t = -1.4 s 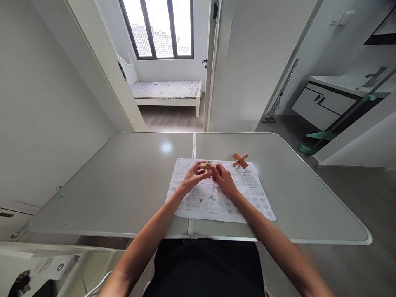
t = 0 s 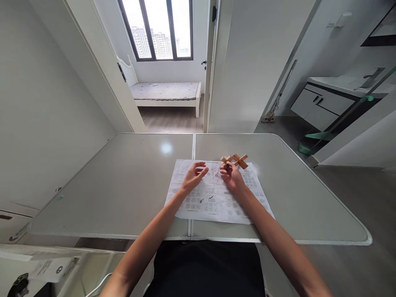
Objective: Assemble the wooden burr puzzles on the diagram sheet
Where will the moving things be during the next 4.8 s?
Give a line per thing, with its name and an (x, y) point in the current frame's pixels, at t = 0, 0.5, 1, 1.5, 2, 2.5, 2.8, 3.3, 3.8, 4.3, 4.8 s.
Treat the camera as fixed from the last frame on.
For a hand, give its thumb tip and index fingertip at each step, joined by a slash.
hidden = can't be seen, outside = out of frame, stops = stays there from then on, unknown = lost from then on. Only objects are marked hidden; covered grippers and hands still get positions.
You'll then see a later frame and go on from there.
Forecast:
left hand: (208, 169)/(206, 164) (211, 171)/(209, 173) (213, 176)/(212, 179) stops
right hand: (226, 160)/(226, 166) (216, 164)/(219, 170) (211, 170)/(213, 175) stops

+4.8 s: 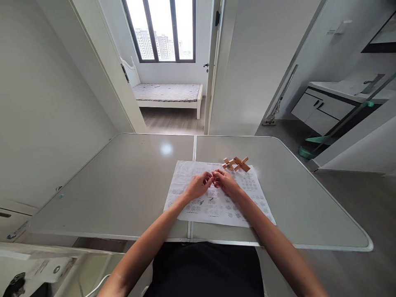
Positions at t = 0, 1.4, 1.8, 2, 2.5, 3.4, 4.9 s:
flat notched wooden slat: (241, 164) (241, 164) (241, 164) (241, 164) (241, 164) (240, 163) (204, 169)
flat notched wooden slat: (243, 166) (243, 166) (243, 166) (243, 166) (243, 166) (241, 165) (207, 171)
flat slotted wooden slat: (241, 164) (241, 164) (241, 164) (241, 164) (241, 164) (241, 163) (207, 169)
left hand: (213, 178)/(212, 181) (213, 178)/(212, 180) (213, 178)/(212, 181) (213, 178)/(212, 180) (213, 179)/(212, 181) (213, 179)/(212, 181) (212, 175)/(206, 162)
right hand: (211, 172)/(214, 176) (212, 172)/(214, 177) (212, 172)/(215, 177) (211, 172)/(214, 176) (215, 169)/(218, 173) (246, 164)/(249, 164) (212, 174)/(213, 172)

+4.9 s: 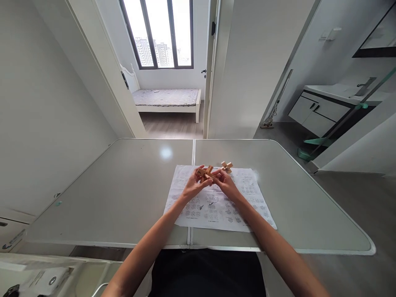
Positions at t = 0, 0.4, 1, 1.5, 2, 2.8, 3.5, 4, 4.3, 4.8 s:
flat notched wooden slat: (204, 173) (200, 170) (199, 167) (195, 172) (190, 163) (181, 168) stops
flat notched wooden slat: (207, 176) (207, 174) (206, 173) (203, 177) (197, 180) (204, 172) (204, 172) stops
flat slotted wooden slat: (207, 173) (204, 170) (206, 171) (205, 173) (199, 181) (207, 172) (207, 172) (207, 174) (211, 175) (213, 175)
left hand: (211, 180)/(206, 166) (207, 177)/(203, 165) (208, 177)/(205, 168) (206, 177)/(201, 162) (190, 166)/(187, 160) (188, 171)/(176, 164) (191, 164)/(197, 169) (198, 168)/(200, 174) stops
right hand: (211, 178)/(213, 176) (209, 178)/(207, 179) (209, 179)/(208, 181) (204, 183)/(207, 188) (204, 183)/(207, 187) (213, 173)/(215, 178) (213, 173)/(215, 179) (213, 175)/(205, 173) (214, 176)/(210, 173) (214, 174)/(212, 174)

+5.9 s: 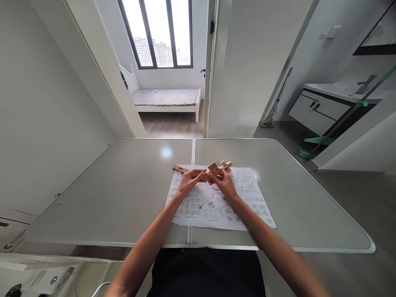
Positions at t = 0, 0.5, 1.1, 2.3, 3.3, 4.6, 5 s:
flat notched wooden slat: (210, 168) (206, 168) (175, 169) (177, 174) stops
flat slotted wooden slat: (210, 175) (208, 175) (205, 178) (199, 181) (177, 170) stops
left hand: (205, 173)/(205, 172) (202, 171)/(202, 170) (166, 165)/(170, 165) (200, 178)/(199, 180) (186, 166)/(188, 166) (207, 183)/(209, 184) (207, 183)/(209, 184)
right hand: (209, 175)/(212, 173) (208, 174)/(210, 174) (208, 176)/(209, 172) (202, 184)/(201, 180) (206, 182)/(204, 181) (209, 185)/(205, 184) (209, 185)/(205, 184)

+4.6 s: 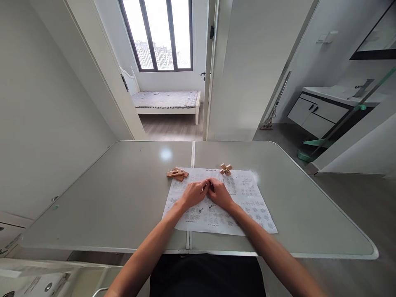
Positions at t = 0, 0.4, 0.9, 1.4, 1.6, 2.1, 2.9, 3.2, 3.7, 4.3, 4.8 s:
small light wooden burr puzzle: (226, 169) (226, 169) (226, 169) (226, 169) (226, 170) (211, 172) (205, 176) (206, 177) (205, 175) (206, 180) (205, 180)
left hand: (207, 186)/(209, 187) (207, 186)/(209, 187) (207, 185)/(209, 188) (207, 184)/(209, 180) (207, 184)/(210, 181) (208, 179)/(202, 170) (210, 186)/(207, 170) (211, 187)/(208, 171) (209, 183)/(208, 168) (212, 188)/(210, 173) (214, 187)/(211, 172)
right hand: (209, 188)/(205, 187) (209, 188)/(205, 187) (209, 187)/(204, 185) (215, 176)/(222, 169) (217, 174)/(226, 170) (218, 172)/(217, 176) (212, 176)/(207, 180) (212, 177)/(214, 188) (211, 177)/(211, 188) (207, 187)/(204, 186) (206, 186)/(205, 185)

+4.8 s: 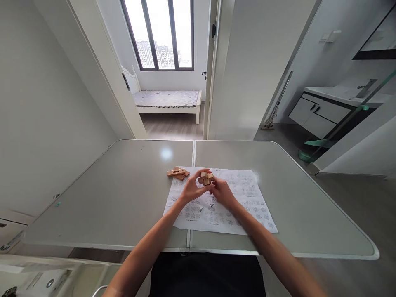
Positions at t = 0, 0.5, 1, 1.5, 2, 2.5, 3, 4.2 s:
left hand: (214, 186)/(211, 171) (212, 192)/(216, 177) (215, 187)/(211, 172) (213, 187)/(211, 171) (212, 185)/(210, 171) (212, 186)/(213, 179) (216, 192)/(212, 181) (207, 177)/(206, 182)
right hand: (207, 185)/(206, 184) (209, 191)/(205, 199) (208, 184)/(205, 182) (208, 184)/(204, 184) (207, 183)/(206, 178) (207, 186)/(203, 177) (213, 177)/(210, 180) (212, 175)/(211, 180)

